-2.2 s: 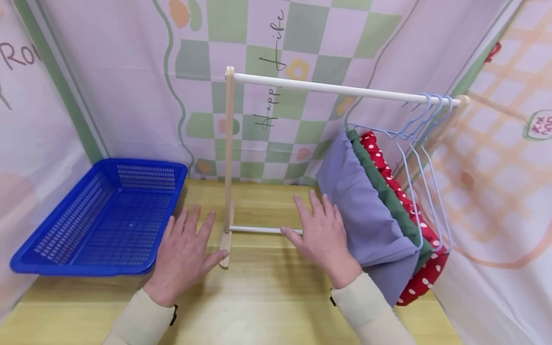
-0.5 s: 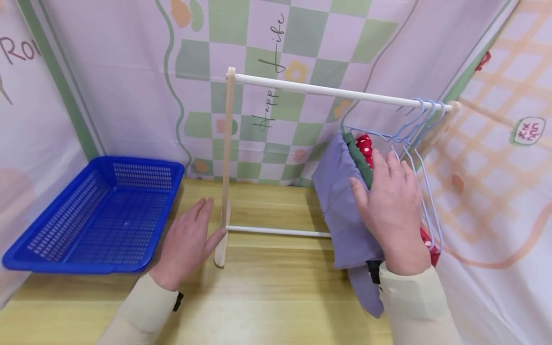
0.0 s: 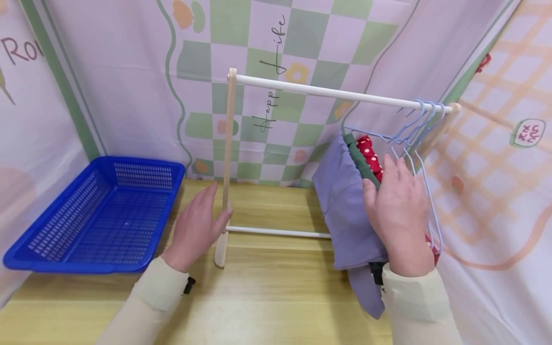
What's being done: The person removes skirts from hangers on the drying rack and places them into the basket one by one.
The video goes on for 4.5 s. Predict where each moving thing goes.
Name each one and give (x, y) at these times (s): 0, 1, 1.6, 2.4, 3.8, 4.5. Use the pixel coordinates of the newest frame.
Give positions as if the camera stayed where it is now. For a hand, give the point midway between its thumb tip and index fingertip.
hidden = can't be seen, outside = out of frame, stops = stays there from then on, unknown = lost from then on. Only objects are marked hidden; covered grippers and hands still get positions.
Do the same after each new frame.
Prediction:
lavender skirt: (348, 213) (348, 213) (352, 212) (348, 212) (336, 211) (332, 211)
light blue wire hanger: (392, 149) (394, 152) (391, 151) (383, 148) (371, 146) (369, 147)
left hand: (235, 197) (240, 175) stops
right hand: (390, 167) (409, 185) (408, 180) (398, 178) (382, 170) (382, 163)

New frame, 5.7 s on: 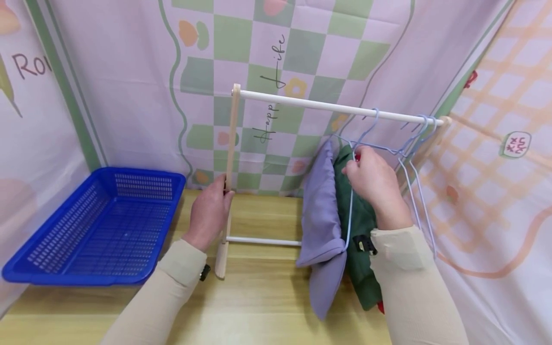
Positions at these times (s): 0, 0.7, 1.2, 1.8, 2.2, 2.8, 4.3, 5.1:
lavender skirt: (322, 220) (318, 220) (315, 219) (311, 218) (309, 217) (305, 218) (297, 217) (292, 218)
light blue wire hanger: (354, 155) (348, 156) (342, 155) (338, 154) (335, 154) (331, 154) (319, 152) (314, 152)
right hand: (362, 161) (360, 153) (353, 153) (349, 152) (346, 152) (342, 152) (331, 150) (326, 150)

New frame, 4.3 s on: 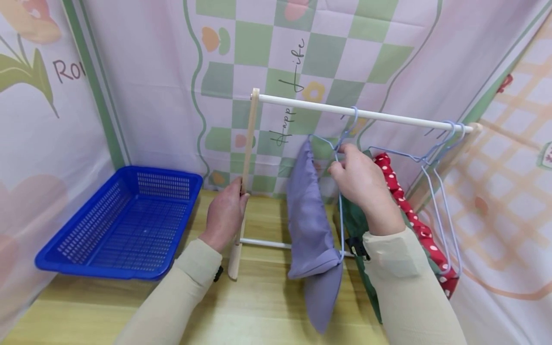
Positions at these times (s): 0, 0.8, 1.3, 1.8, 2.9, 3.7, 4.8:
lavender skirt: (311, 222) (307, 223) (303, 222) (300, 223) (293, 223) stops
light blue wire hanger: (336, 156) (331, 157) (326, 156) (321, 156) (312, 154) stops
left hand: (257, 187) (257, 187) (258, 188) (258, 187) (258, 187) (257, 186) (278, 210)
right hand: (349, 155) (344, 155) (339, 154) (333, 153) (326, 149) stops

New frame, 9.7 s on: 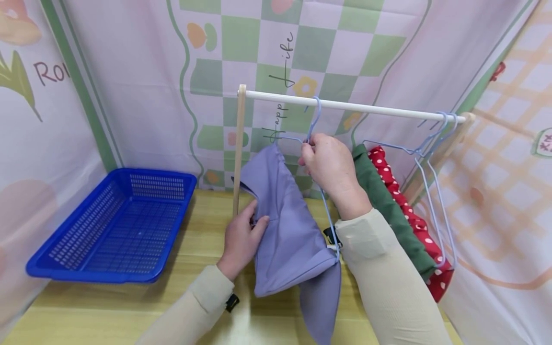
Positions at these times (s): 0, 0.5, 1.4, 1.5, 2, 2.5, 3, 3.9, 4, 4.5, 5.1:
lavender skirt: (288, 230) (288, 232) (285, 236) (285, 236) (278, 236) (272, 235) (268, 232) (263, 228) (262, 228) (260, 223) (256, 219)
left hand: (276, 209) (282, 207) (282, 202) (281, 200) (268, 185) (260, 171) (258, 172) (246, 163) (245, 163) (238, 157) (230, 149)

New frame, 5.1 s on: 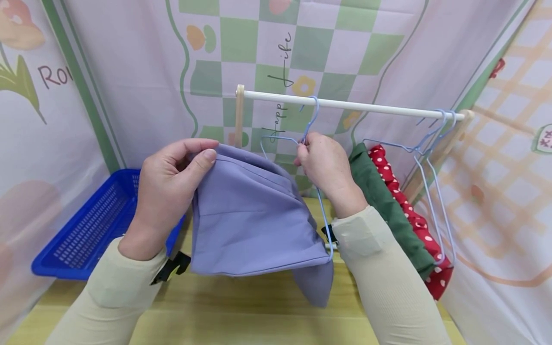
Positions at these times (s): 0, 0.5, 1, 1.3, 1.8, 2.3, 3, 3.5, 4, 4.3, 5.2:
lavender skirt: (254, 218) (250, 214) (246, 209) (245, 208) (241, 206) (237, 203) (231, 202) (227, 200) (225, 199) (223, 199) (217, 197)
left hand: (227, 148) (217, 143) (208, 137) (204, 134) (197, 131) (189, 128) (178, 125) (174, 124) (169, 122) (165, 120) (154, 116)

